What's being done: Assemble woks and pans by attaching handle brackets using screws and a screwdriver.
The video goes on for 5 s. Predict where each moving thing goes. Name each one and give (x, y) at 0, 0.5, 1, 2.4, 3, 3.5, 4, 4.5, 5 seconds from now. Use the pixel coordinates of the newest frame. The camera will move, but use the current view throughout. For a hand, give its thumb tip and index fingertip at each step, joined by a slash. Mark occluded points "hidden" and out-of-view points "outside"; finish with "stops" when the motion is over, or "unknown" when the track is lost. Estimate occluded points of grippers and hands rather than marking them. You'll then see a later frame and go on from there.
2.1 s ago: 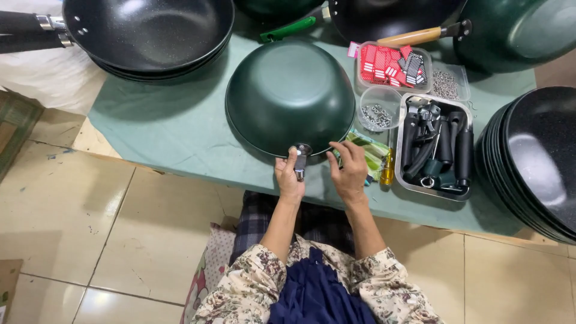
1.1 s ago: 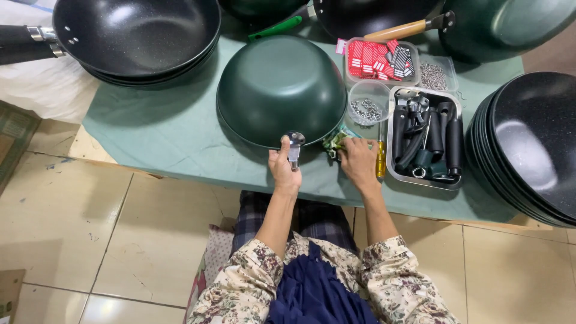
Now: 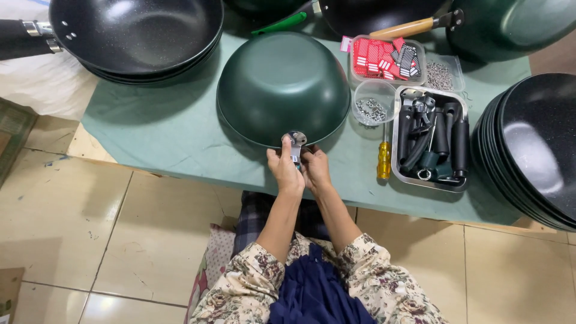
dark green wok: (284, 89) (282, 95) (272, 107) stops
chrome handle bracket: (296, 148) (291, 156) (288, 163) (277, 172) stops
green leaf-patterned cloth: (303, 166) (296, 165) (295, 169) (273, 183) stops
small silver screw: hidden hidden hidden hidden hidden hidden hidden (373, 117) (329, 143)
left hand: (287, 141)/(281, 141) (283, 150)/(273, 150) (278, 161)/(263, 157) (343, 107)/(343, 112) (343, 109)/(340, 117) (344, 104)/(343, 108) (356, 111)/(357, 108) (361, 119)/(364, 113) (329, 145)/(329, 142)
right hand: (300, 154)/(305, 145) (301, 156)/(305, 146) (308, 158)/(311, 148) (359, 114)/(358, 115) (358, 111)/(360, 116) (359, 112)/(355, 110) (371, 106)/(369, 95) (378, 117)/(382, 102) (331, 146)/(330, 136)

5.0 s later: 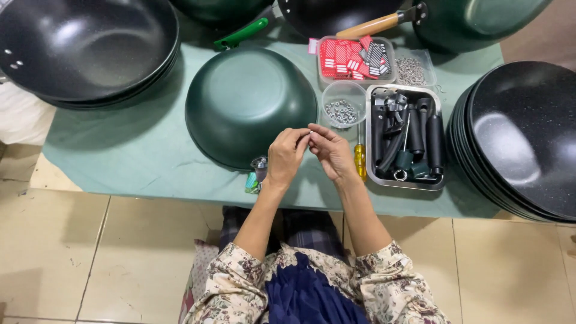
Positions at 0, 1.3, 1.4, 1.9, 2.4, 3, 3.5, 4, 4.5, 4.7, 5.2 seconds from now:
dark green wok: (251, 108) (251, 108) (251, 108) (246, 95) (245, 97) (246, 97) (245, 99) stops
chrome handle bracket: (260, 167) (260, 167) (260, 167) (270, 152) (267, 156) (266, 154) (262, 159) (263, 160) stops
small silver screw: (310, 133) (295, 169) (296, 170) (298, 163) hidden hidden hidden hidden hidden hidden hidden
left hand: (309, 135)/(309, 133) (246, 170)/(248, 171) (247, 170)/(247, 169) (263, 153)/(242, 148) (264, 153)/(239, 149) (260, 151)/(237, 149) (259, 148)/(251, 150) (260, 148)/(253, 151) (263, 149)/(252, 150) (267, 148)/(256, 145) (266, 148)/(255, 144)
right hand: (313, 136)/(311, 126) (298, 172)/(294, 163) (300, 173)/(296, 164) (302, 168)/(300, 158) (282, 153)/(285, 143) (268, 151)/(270, 136) (265, 153)/(269, 135) (278, 151)/(280, 136) (280, 153)/(281, 139) (273, 151)/(275, 135) (279, 155)/(283, 152)

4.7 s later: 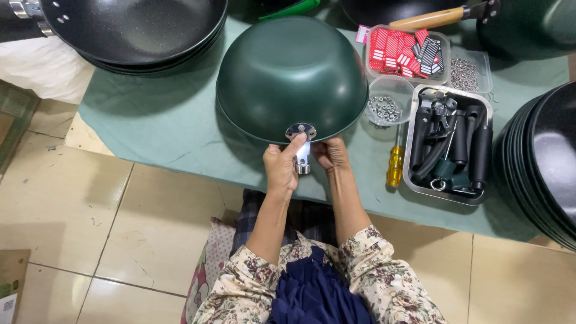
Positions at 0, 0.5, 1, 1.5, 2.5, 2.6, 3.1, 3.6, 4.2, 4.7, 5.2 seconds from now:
left hand: (308, 130)/(295, 126) (306, 131)/(294, 125) (301, 131)/(290, 127) (300, 132)/(288, 128) (295, 131)/(282, 127) (295, 131)/(283, 126) (295, 132)/(282, 126) (295, 133)/(282, 127) (296, 131)/(282, 125) stops
right hand: (308, 135)/(312, 118) (312, 139)/(317, 137) (308, 133)/(312, 118) (310, 137)/(308, 128) (307, 138)/(304, 123) (307, 140)/(304, 124) (308, 140)/(303, 129) (307, 138)/(304, 125) (308, 135)/(306, 119) (313, 139)/(322, 140) (314, 135)/(322, 129)

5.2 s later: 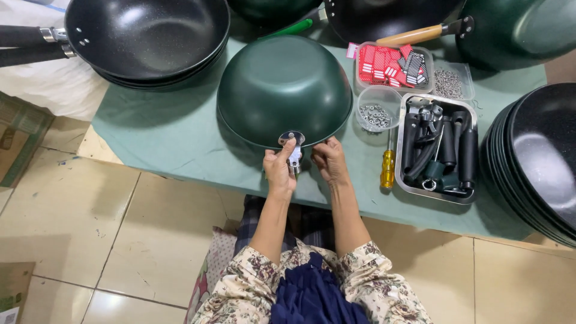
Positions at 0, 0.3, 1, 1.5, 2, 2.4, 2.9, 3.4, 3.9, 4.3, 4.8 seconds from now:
dark green wok: (284, 92) (283, 91) (284, 91) (283, 102) (288, 102) (288, 102) (288, 103) (290, 103) (295, 102) stops
chrome handle bracket: (293, 151) (293, 149) (294, 147) (293, 160) stops
green leaf-patterned cloth: hidden (262, 162) (348, 158) (354, 161) stops
left hand: (294, 139)/(284, 138) (293, 138)/(283, 135) (293, 136)/(283, 135) (293, 149)/(283, 148) (302, 148)/(294, 145) (304, 150)/(297, 146) (302, 152)/(296, 148) (305, 154)/(299, 150) (303, 153)/(297, 148) stops
right hand: (312, 145)/(319, 140) (291, 156)/(297, 158) (368, 156)/(370, 144) (328, 163)/(322, 148) (318, 154)/(318, 150) (315, 157)/(316, 151) (308, 156)/(311, 150) (308, 155)/(310, 151) (307, 154)/(307, 152) stops

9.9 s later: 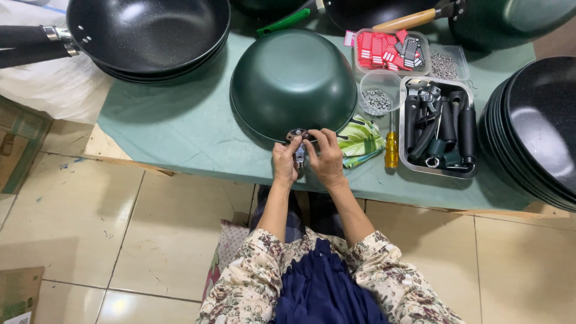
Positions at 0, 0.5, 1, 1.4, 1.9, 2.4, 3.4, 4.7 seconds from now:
right hand: (305, 139)/(310, 132) (308, 138)/(307, 136) (307, 138)/(308, 137) (307, 138)/(312, 140) (306, 138)/(309, 139) (299, 136)/(299, 134) (301, 136)/(299, 135) (319, 139)/(324, 133)

